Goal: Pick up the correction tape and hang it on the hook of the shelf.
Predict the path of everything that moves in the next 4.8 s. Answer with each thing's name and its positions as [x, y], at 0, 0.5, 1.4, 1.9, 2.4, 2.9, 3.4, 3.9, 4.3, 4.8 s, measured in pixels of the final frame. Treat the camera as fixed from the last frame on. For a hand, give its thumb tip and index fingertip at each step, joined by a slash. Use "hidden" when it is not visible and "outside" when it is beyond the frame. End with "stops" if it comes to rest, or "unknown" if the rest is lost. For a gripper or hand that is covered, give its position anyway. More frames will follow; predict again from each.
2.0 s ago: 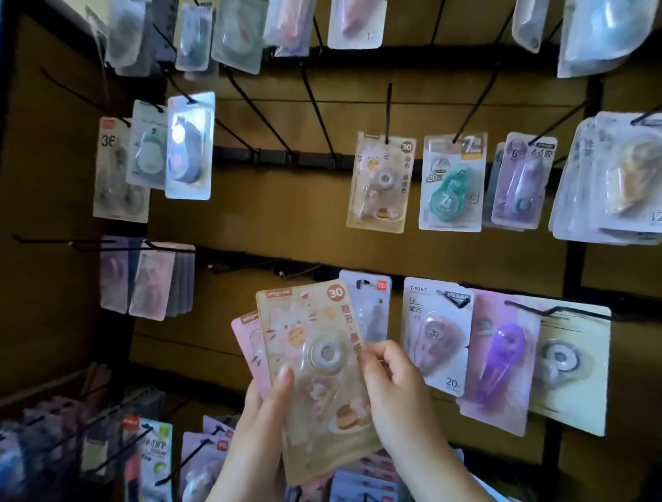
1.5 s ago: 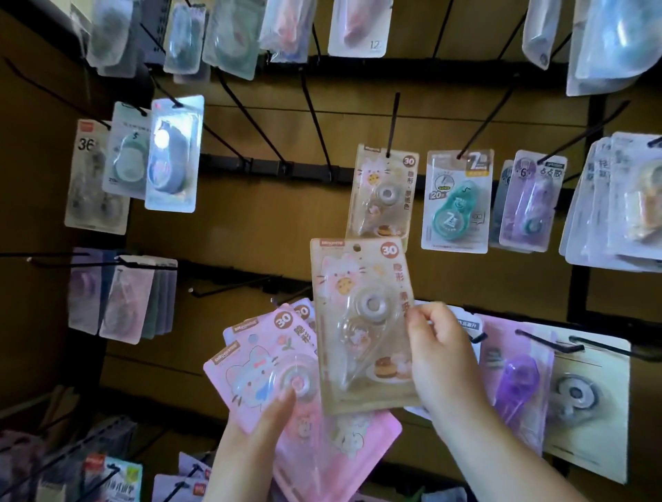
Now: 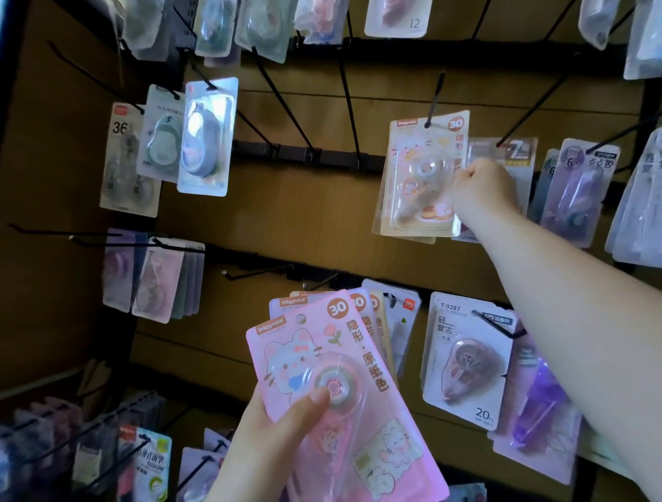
pink cat correction tape pack: hidden [340, 351] [427, 160] [455, 142] [437, 168] [417, 181] [423, 179] stops
purple cat correction tape pack: hidden [357, 236] [310, 315] [309, 321] [314, 323] [307, 316] [310, 308] [356, 264] [438, 175] [453, 147]
beige cat correction tape pack marked 2: hidden [380, 252] [353, 248] [350, 264] [354, 260] [349, 259] [352, 238] [310, 319] [330, 308] [337, 315]
right hand: [468, 166]/[462, 175] [391, 177]/[399, 211] [466, 159]/[459, 170] [492, 141]/[484, 145] [461, 176]/[451, 183] [434, 198]/[442, 205] [339, 249]/[365, 281] [395, 231]/[406, 254] [483, 159]/[483, 177] [510, 121]/[497, 139]

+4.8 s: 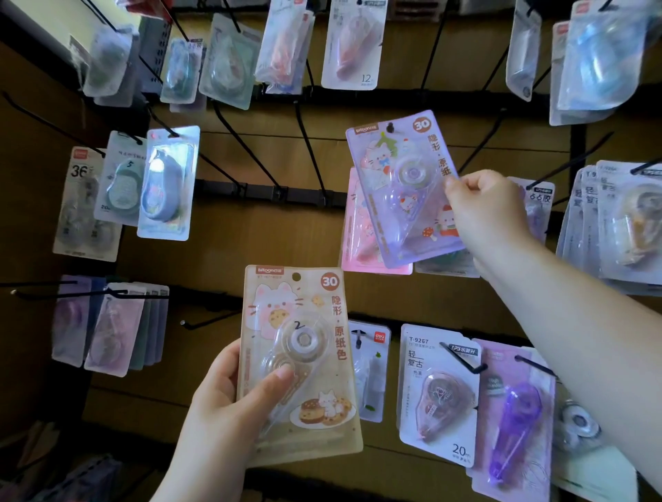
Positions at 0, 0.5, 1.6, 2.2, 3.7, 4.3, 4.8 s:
purple cat correction tape pack: [407, 188] [384, 212] [385, 216] [385, 216] hidden hidden hidden
beige cat correction tape pack marked 2: [298, 364] [294, 367] [328, 327] [401, 187] [381, 215] stops
left hand: [293, 376]/[282, 331] [283, 377]/[276, 335] [322, 344]/[312, 327] [318, 328]/[315, 296] [271, 381]/[278, 362] outside outside
right hand: [453, 166]/[445, 181] [411, 210]/[409, 230] [353, 306]/[351, 309] [443, 171]/[438, 173] [404, 230]/[408, 209] outside outside

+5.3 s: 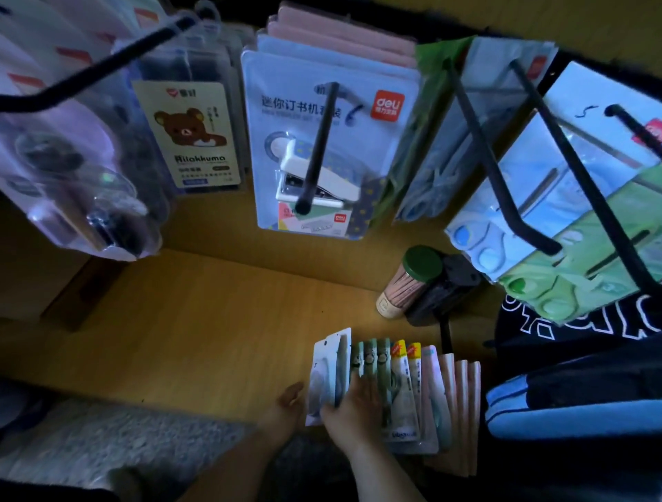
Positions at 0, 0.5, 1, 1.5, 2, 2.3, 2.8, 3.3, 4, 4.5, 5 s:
light blue correction tape pack: [322, 383] [319, 381] [306, 371] [281, 360] hidden hidden hidden hidden hidden hidden hidden
light blue correction tape pack: [343, 357] [337, 353] [319, 348] [304, 299] hidden hidden hidden hidden hidden hidden hidden
green panda correction tape pack: [359, 359] [348, 361] [328, 371] [298, 410] outside hidden hidden hidden hidden hidden hidden
left hand: [300, 394]/[300, 379] [305, 391]/[309, 377] [298, 383]/[307, 376] [256, 366]/[268, 363] unknown
right hand: [321, 396]/[353, 359] [328, 375]/[347, 355] [288, 378]/[321, 363] [274, 359]/[286, 342] unknown

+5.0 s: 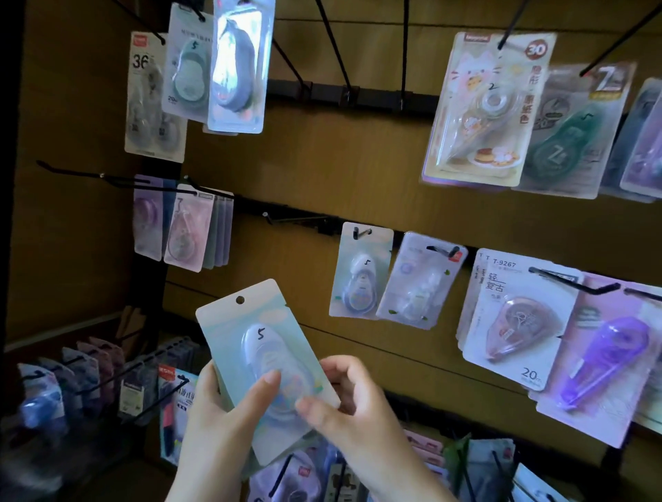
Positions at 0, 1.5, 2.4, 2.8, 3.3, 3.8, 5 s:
light blue correction tape pack: [268, 367] [386, 304] [366, 279] stops
green panda correction tape pack: [251, 466] [269, 392] [289, 365] [350, 292] [438, 87] [422, 2] [421, 4]
left hand: [276, 364]/[258, 352] [276, 376]/[265, 356] [308, 359]/[284, 324] [366, 297]/[350, 257] [381, 198]/[405, 214] [388, 216]/[399, 227] [387, 217]/[394, 224]
right hand: [291, 411]/[302, 379] [407, 325]/[428, 322] [344, 326]/[353, 319] [375, 299]/[357, 315] [480, 83]/[458, 103] [464, 9]/[439, 7] [455, 21]/[434, 20]

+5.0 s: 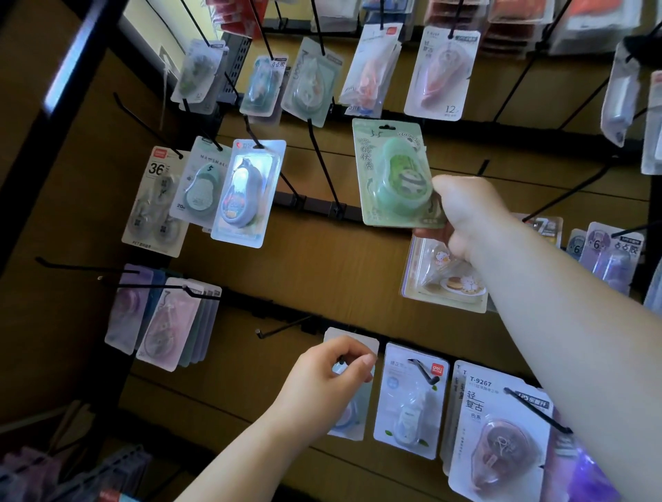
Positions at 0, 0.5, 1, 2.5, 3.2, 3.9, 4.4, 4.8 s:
right hand: [424, 188]/[408, 185] [435, 176]/[419, 190] [441, 183]/[416, 188] [443, 160]/[424, 169] [420, 188]/[404, 190] [444, 164]/[421, 169] [448, 164]/[427, 171] [448, 171]/[425, 182]

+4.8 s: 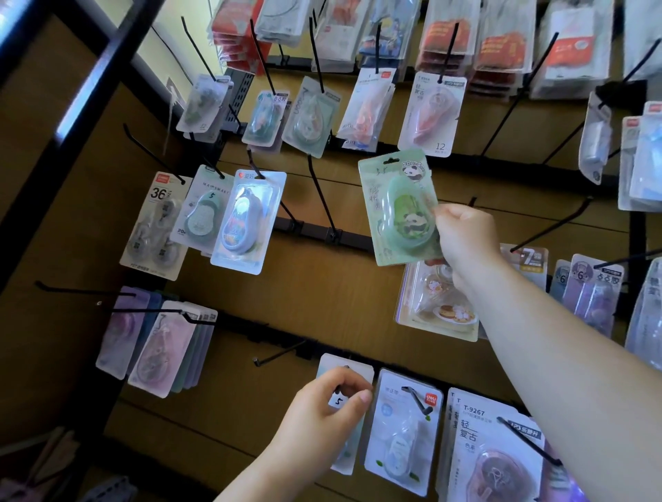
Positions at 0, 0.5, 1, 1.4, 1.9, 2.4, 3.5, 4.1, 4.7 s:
green panda correction tape pack: [401, 208] [396, 211] [395, 215] [394, 222] [393, 222] [393, 210] [393, 218] [385, 225] [385, 248]
left hand: [364, 375]/[372, 380] [364, 375]/[374, 381] [364, 375]/[371, 381] [364, 377]/[372, 383] [364, 374]/[372, 379] [367, 378]/[376, 384] [388, 158]/[389, 168] [384, 168]/[378, 168] [367, 259]/[348, 226]
right hand: [438, 206]/[418, 216] [433, 203]/[414, 210] [428, 213]/[412, 214] [418, 230]/[406, 227] [428, 219]/[412, 222] [431, 207]/[408, 211] [428, 208]/[407, 210] [415, 220]/[408, 230] [416, 244]/[404, 253]

